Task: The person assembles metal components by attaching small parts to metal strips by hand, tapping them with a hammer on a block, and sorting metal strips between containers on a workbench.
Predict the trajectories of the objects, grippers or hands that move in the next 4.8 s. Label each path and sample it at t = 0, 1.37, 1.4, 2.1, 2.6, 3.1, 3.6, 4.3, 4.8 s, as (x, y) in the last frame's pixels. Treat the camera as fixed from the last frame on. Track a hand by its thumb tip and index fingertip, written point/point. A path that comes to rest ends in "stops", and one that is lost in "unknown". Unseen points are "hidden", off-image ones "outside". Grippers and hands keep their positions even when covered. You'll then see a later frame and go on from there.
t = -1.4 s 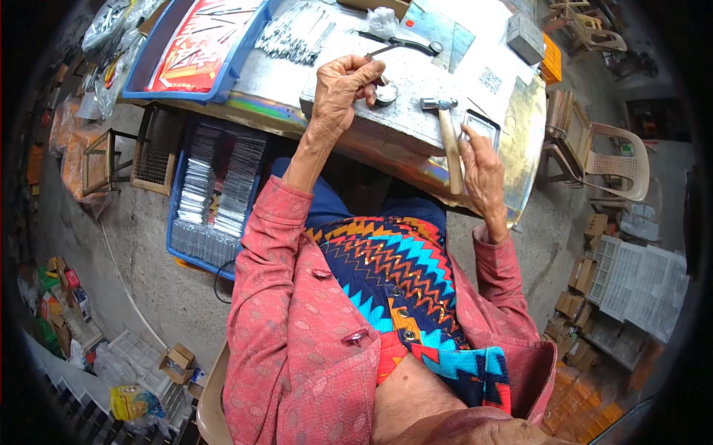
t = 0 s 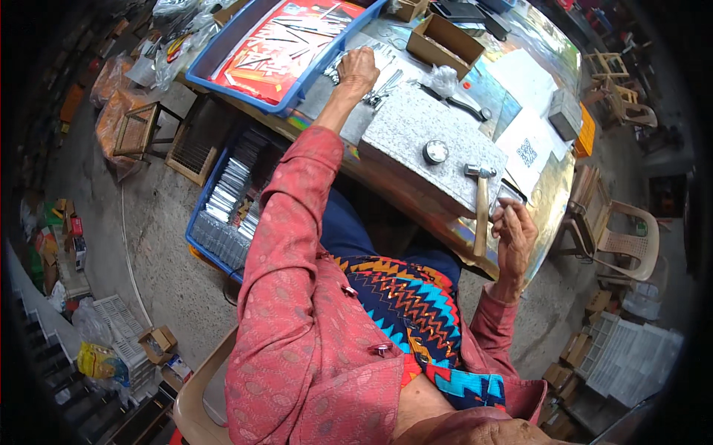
thin hinged metal strip: hidden hidden hidden hidden (302, 46) (410, 135) (448, 169) (454, 174) (456, 177)
left hand: (371, 62)/(366, 62) (291, 62)/(287, 59) (292, 63)/(288, 60) (283, 62)/(286, 62) (328, 69)/(322, 58) (419, 158)/(420, 148) (459, 187)/(457, 185) (459, 176)/(464, 177) (464, 181)/(466, 182)
right hand: (512, 210)/(503, 201) (510, 220)/(505, 214) (511, 222)/(505, 215) (516, 218)/(512, 212) (509, 209)/(512, 207) (508, 207)/(512, 207) (518, 209)/(517, 203) (481, 202)/(481, 193) (482, 205)/(483, 195)

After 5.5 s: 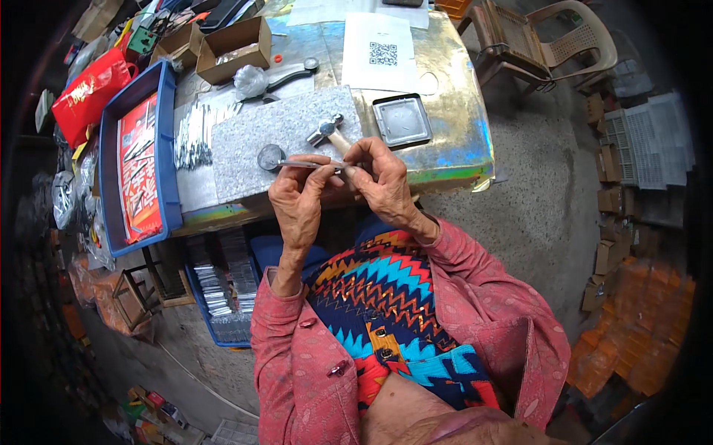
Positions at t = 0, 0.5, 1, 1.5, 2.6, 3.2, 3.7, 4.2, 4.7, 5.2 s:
thin hinged metal strip: (312, 166) (299, 162) (273, 161) (246, 160) (235, 159) (230, 160) (229, 160) (229, 160) (227, 161) (221, 157)
left hand: (328, 167)/(328, 161) (309, 162)/(307, 155) (296, 160)/(295, 157) (267, 156)/(270, 155) (254, 156)/(256, 154) (250, 155)/(252, 154) (249, 156)/(251, 156) (249, 156)/(250, 155) (246, 157)/(249, 157) (239, 155)/(239, 153)
right hand: (351, 172)/(351, 158) (342, 184)/(336, 155) (339, 193)/(331, 164) (343, 203)/(334, 189) unknown

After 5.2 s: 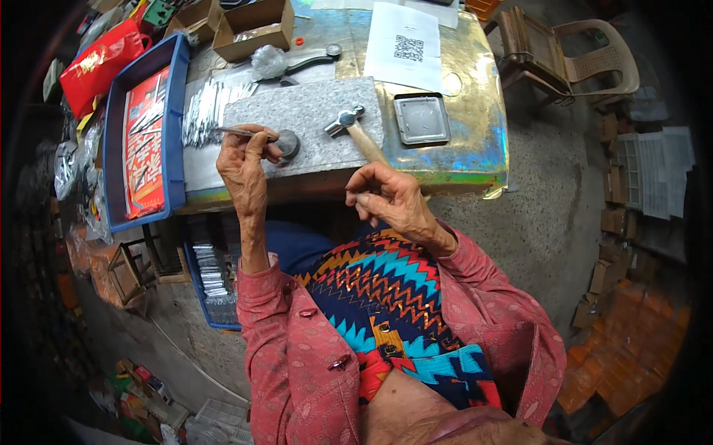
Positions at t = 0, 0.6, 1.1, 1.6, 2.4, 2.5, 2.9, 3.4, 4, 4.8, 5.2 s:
ball-peen hammer with wooden handle: (368, 147) (368, 147) (368, 147) (368, 147) (368, 147) (368, 147) (368, 147) (368, 147) (384, 150) (312, 116) (345, 104)
thin hinged metal strip: (244, 132) (249, 121) (258, 114) (273, 109) (277, 133) (279, 133) (286, 133) (289, 138) (302, 131) stops
left hand: (263, 131)/(264, 130) (271, 124)/(274, 123) (276, 119)/(277, 117) (286, 117)/(288, 117) (284, 128)/(285, 112) (285, 125)/(286, 116) (283, 126)/(284, 130) (284, 127)/(286, 126) (294, 123)/(292, 123) stops

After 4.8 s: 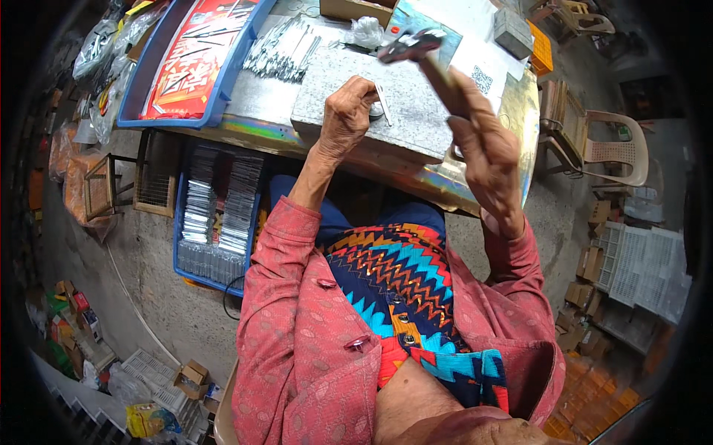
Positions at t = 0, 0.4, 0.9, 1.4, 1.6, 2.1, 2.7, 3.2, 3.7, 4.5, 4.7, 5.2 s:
ball-peen hammer with wooden handle: (448, 93) (459, 99) (438, 146) stops
thin hinged metal strip: (383, 105) (382, 104) (360, 74) (385, 73) (409, 79) (439, 98) (345, 50) hidden hidden hidden hidden hidden
left hand: (379, 91)/(377, 90) (377, 92)/(376, 90) (366, 80)/(365, 83) (386, 90)/(392, 94) (404, 95)/(409, 102) (431, 114)/(437, 116) (355, 60)/(357, 65) (276, 43)/(276, 41) (215, 66)/(214, 64) (206, 74)/(196, 84) (207, 71)/(201, 80) (232, 48)/(232, 42)
right hand: (449, 123)/(455, 77) (451, 126)/(464, 87) (444, 153)/(444, 129) (451, 120)/(440, 104) (448, 98)/(427, 83) (466, 94)/(440, 91) (471, 116)/(450, 104) (468, 148)/(457, 135) (469, 147)/(460, 135) (494, 146)/(486, 136) (490, 150)/(487, 145) (474, 138)/(477, 140)

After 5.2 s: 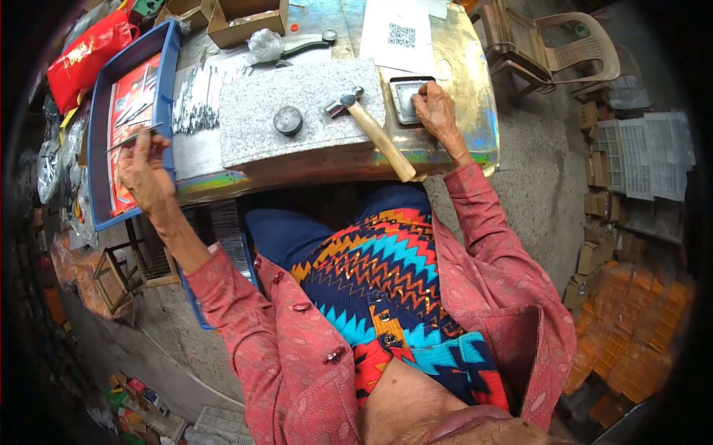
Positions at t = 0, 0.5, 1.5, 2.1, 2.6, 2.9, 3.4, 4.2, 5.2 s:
thin hinged metal strip: (134, 137) (265, 118) (310, 124) (303, 131) (303, 134) (295, 133) (275, 130) (251, 98) (276, 99)
left hand: (140, 137)/(139, 131) (267, 121)/(273, 113) (314, 119)/(324, 116) (315, 131)/(324, 125) (313, 131)/(319, 130) (321, 136)/(317, 130) (299, 130)/(298, 125) (268, 102)/(269, 104) (284, 105)/(279, 107)
right hand: (416, 95)/(420, 95) (418, 96)/(422, 94) (358, 129)/(351, 119) (355, 137)/(351, 124) (348, 142)/(345, 132) (355, 143)/(347, 135) (335, 142)/(326, 125) (397, 132)/(390, 110) (279, 86)/(265, 85)

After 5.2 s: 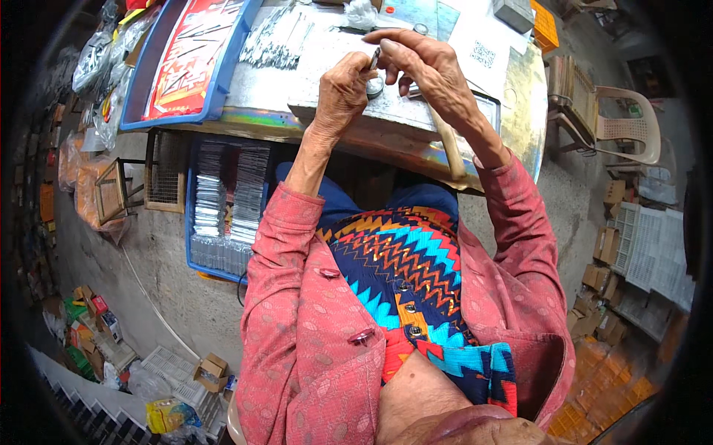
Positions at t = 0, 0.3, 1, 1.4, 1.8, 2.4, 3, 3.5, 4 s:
ball-peen hammer with wooden handle: (443, 129) (443, 129) (443, 129) (441, 112) (470, 63) (442, 120) (438, 127) stops
thin hinged metal strip: (374, 60) (368, 60) (377, 84) (375, 83) (376, 85) (372, 74) (375, 50) (459, 102) (299, 37)
left hand: (373, 70)/(369, 70) (371, 68)/(370, 67) (369, 68)/(369, 70) (371, 69)/(371, 71) (367, 72)/(367, 71) (366, 66)/(367, 67) (376, 66)/(384, 71) (447, 123)/(438, 130) (297, 34)/(296, 38)
right hand: (391, 48)/(373, 43) (377, 44)/(371, 61) (442, 113)/(455, 105) (450, 129)/(447, 123) (455, 101)/(469, 63) (450, 133)/(450, 113) (451, 102)/(443, 86) (485, 90)/(456, 91) (477, 107)/(462, 96)

